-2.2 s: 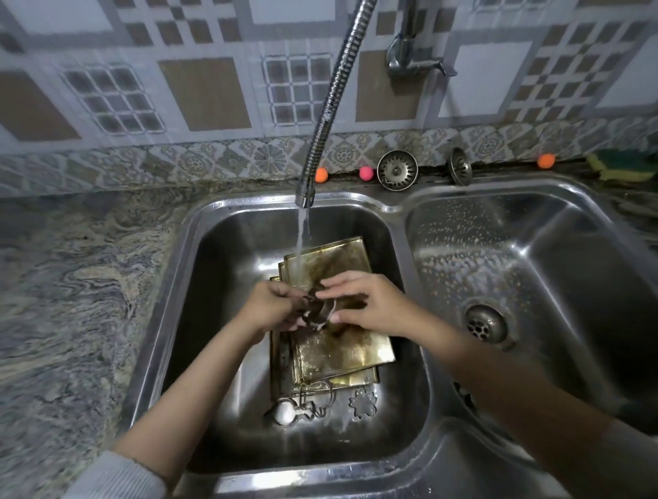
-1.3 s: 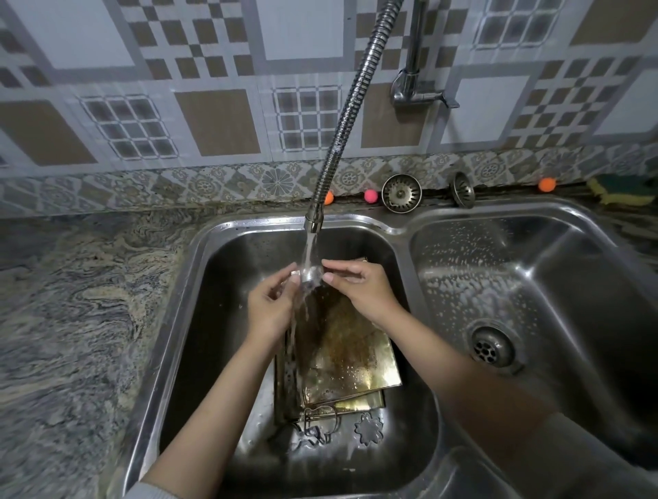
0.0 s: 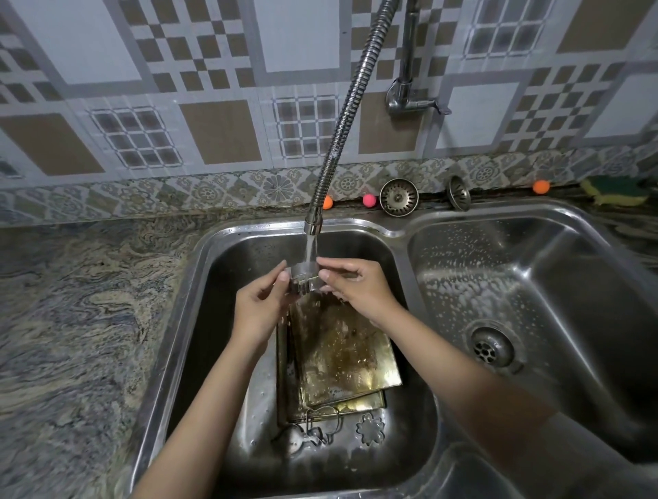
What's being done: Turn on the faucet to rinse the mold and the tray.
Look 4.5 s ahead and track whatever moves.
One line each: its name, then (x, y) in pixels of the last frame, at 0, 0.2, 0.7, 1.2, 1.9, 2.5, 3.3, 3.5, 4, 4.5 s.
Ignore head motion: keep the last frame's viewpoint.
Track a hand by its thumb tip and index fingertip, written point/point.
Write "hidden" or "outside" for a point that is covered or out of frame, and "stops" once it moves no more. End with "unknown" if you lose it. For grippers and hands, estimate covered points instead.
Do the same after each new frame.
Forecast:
metal cookie cutter: (304, 278) (317, 272) (302, 270) (362, 278) (482, 408) hidden hidden hidden hidden hidden
small rounded metal cookie cutter: (325, 420) (325, 420) (325, 420) (325, 420) (329, 430) (335, 401) (316, 293) (315, 278) (307, 282) (296, 279)
left hand: (290, 272)/(291, 262) (301, 272)/(302, 258) (284, 269)/(284, 253) (317, 284)/(322, 269) (324, 444)/(328, 428) (331, 402)/(333, 409) (307, 281)/(313, 277) (303, 279)/(306, 268) (295, 283)/(299, 270) (282, 278)/(285, 268)
right hand: (322, 275)/(319, 258) (336, 272)/(333, 256) (321, 270)/(318, 253) (380, 276)/(374, 260) (491, 395)/(484, 397) (468, 327)/(460, 314) (330, 289)/(324, 278) (327, 273)/(324, 264) (321, 276)/(318, 267) (311, 274)/(307, 265)

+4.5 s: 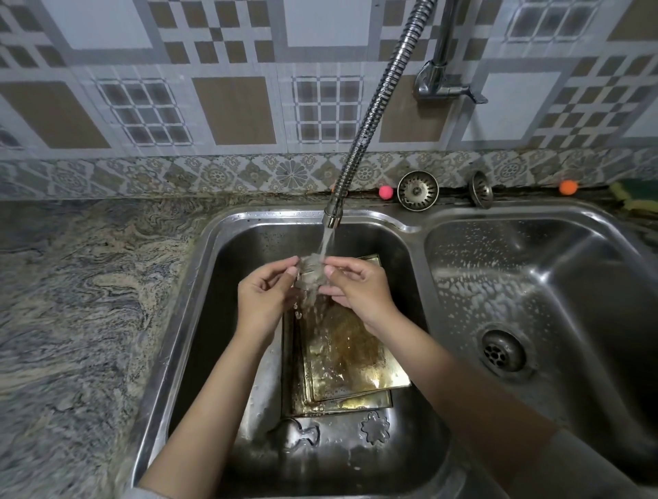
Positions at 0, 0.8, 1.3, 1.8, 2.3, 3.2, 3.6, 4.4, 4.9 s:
small rounded metal cookie cutter: (311, 274) (338, 271) (320, 270) (376, 258) (508, 370) hidden hidden hidden hidden
animal-shaped metal cookie cutter: (294, 435) (294, 435) (294, 435) (294, 435) (294, 435) (334, 353) (339, 298) (348, 276) (305, 274)
left hand: (295, 271)/(298, 260) (321, 265)/(325, 255) (301, 267)/(306, 256) (337, 269)/(342, 249) (289, 422)/(288, 407) (326, 372)/(325, 348) (327, 299)/(323, 292) (329, 281)/(333, 268) (286, 277)/(289, 265)
right hand: (325, 268)/(321, 258) (353, 262)/(348, 251) (335, 264)/(330, 252) (389, 258)/(391, 248) (525, 381)/(511, 375) (419, 330)/(404, 314) (352, 293)/(345, 279) (365, 269)/(361, 259) (329, 275)/(326, 262)

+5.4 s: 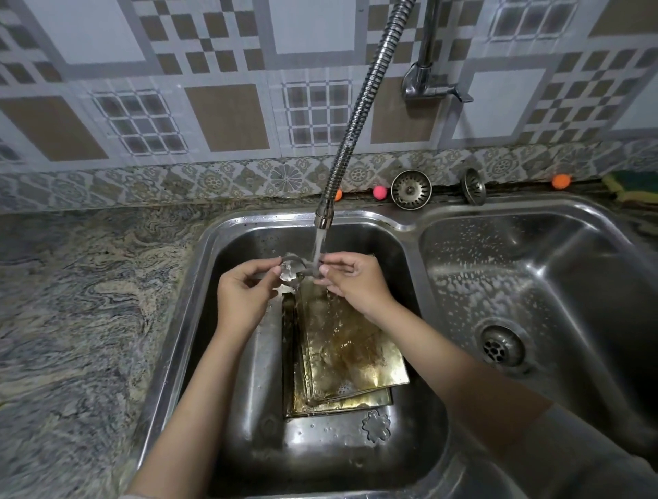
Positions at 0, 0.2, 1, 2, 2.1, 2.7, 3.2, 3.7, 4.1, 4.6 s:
animal-shaped metal cookie cutter: (297, 270) (291, 270) (431, 276) hidden hidden hidden hidden hidden hidden hidden
flower-shaped metal cookie cutter: (376, 427) (376, 427) (376, 427) (387, 428) (388, 424) (348, 323) (325, 281) (323, 279) (312, 278) (338, 272)
left hand: (279, 267)/(282, 259) (272, 268)/(274, 259) (335, 296)/(339, 285) (377, 432)/(379, 411) (378, 434)/(382, 403) (334, 332)/(328, 306) (313, 271)/(315, 272) (310, 270)/(314, 273) (303, 266)/(304, 268) (328, 257)/(327, 258)
right hand: (323, 270)/(318, 261) (317, 270)/(314, 261) (458, 271)/(455, 258) (509, 386)/(500, 382) (506, 376)/(501, 371) (357, 329)/(351, 315) (331, 272)/(330, 269) (336, 274)/(330, 265) (322, 277)/(316, 268) (347, 272)/(342, 255)

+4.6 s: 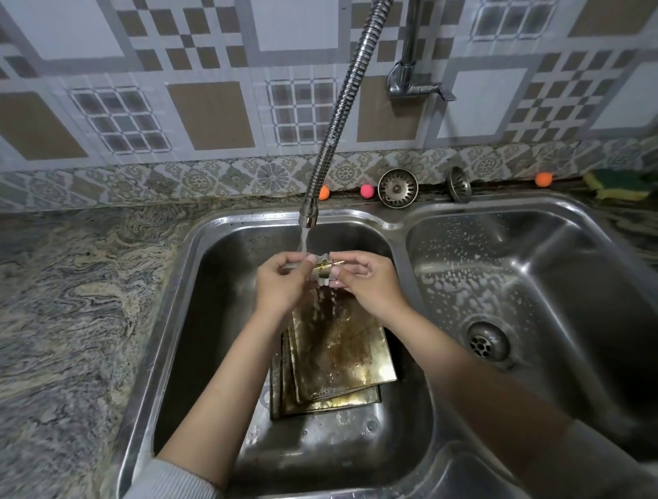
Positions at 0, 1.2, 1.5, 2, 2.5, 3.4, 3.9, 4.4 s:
flower-shaped metal cookie cutter: (324, 271) (294, 269) (334, 250) (481, 386) (476, 407) hidden hidden hidden
tarnished golden metal tray: (339, 331) (339, 331) (339, 331) (337, 326) (338, 330) (339, 311) (313, 293) (334, 315)
left hand: (314, 256)/(313, 257) (283, 259)/(285, 257) (295, 268)/(288, 251) (306, 351)/(308, 347) (296, 345)/(300, 330) (279, 315)/(285, 295) (255, 304)/(257, 284) (272, 318)/(278, 297)
right hand: (333, 270)/(328, 254) (306, 272)/(300, 255) (352, 254)/(347, 235) (493, 396)/(485, 391) (478, 386)/(468, 370) (310, 270)/(328, 238) (275, 318)/(263, 282) (298, 286)/(310, 251)

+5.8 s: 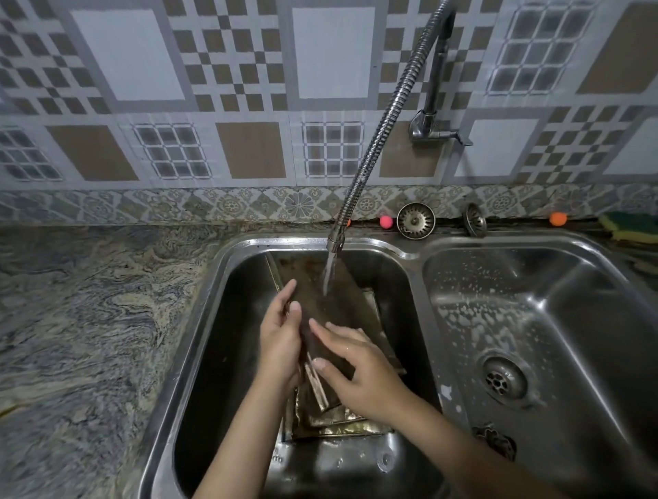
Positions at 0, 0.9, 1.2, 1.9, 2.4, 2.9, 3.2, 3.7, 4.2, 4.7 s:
tarnished golden metal tray: (331, 321) (337, 319) (339, 339) (336, 329) (369, 312) (531, 272) (511, 342) (493, 353) stops
tarnished golden metal tray: hidden hidden hidden hidden hidden (346, 356) (346, 358) (345, 358) (348, 345) (336, 327)
left hand: (298, 300)/(301, 280) (289, 309)/(286, 279) (290, 318)/(289, 291) (287, 317)/(284, 292) (303, 301)/(307, 284) (319, 358)/(308, 347) (310, 364)/(306, 351) (307, 354)/(301, 347) (317, 326)/(323, 308) (272, 317)/(274, 294)
right hand: (313, 361)/(306, 317) (303, 314)/(305, 271) (330, 291)/(344, 259) (329, 350)/(323, 307) (418, 306)/(411, 273) (524, 306)/(552, 257) (482, 366)/(491, 321) (464, 358)/(480, 321) (380, 342)/(377, 306) (303, 344)/(292, 303)

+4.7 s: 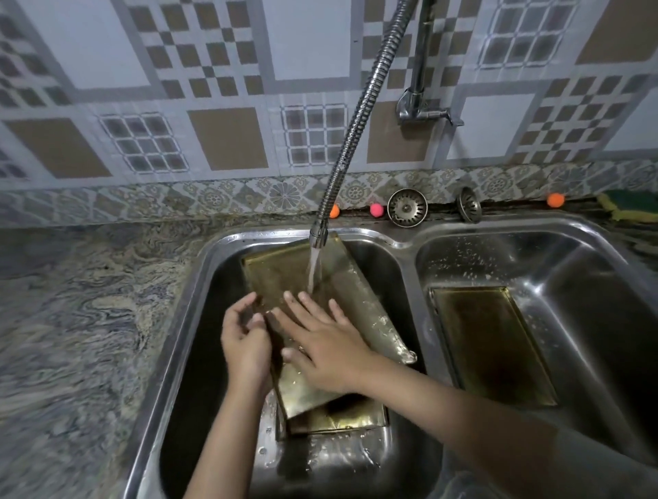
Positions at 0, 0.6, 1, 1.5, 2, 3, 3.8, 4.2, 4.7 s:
tarnished golden metal tray: (324, 324) (347, 341) (344, 336) (325, 331) (310, 323) (323, 324) (354, 318) (362, 347) (342, 332)
left hand: (257, 316)/(258, 292) (279, 316)/(285, 290) (280, 311)/(277, 279) (261, 311)/(255, 279) (246, 315)/(234, 285) (295, 302)/(288, 274) (303, 312)/(297, 281) (312, 331)/(308, 300) (275, 316)/(283, 294)
right hand: (289, 344)/(278, 301) (312, 291)/(320, 259) (307, 301)/(310, 265) (296, 343)/(283, 303) (335, 312)/(330, 269) (315, 347)/(309, 320) (303, 307)/(309, 266) (323, 309)/(320, 271) (393, 315)/(380, 288)

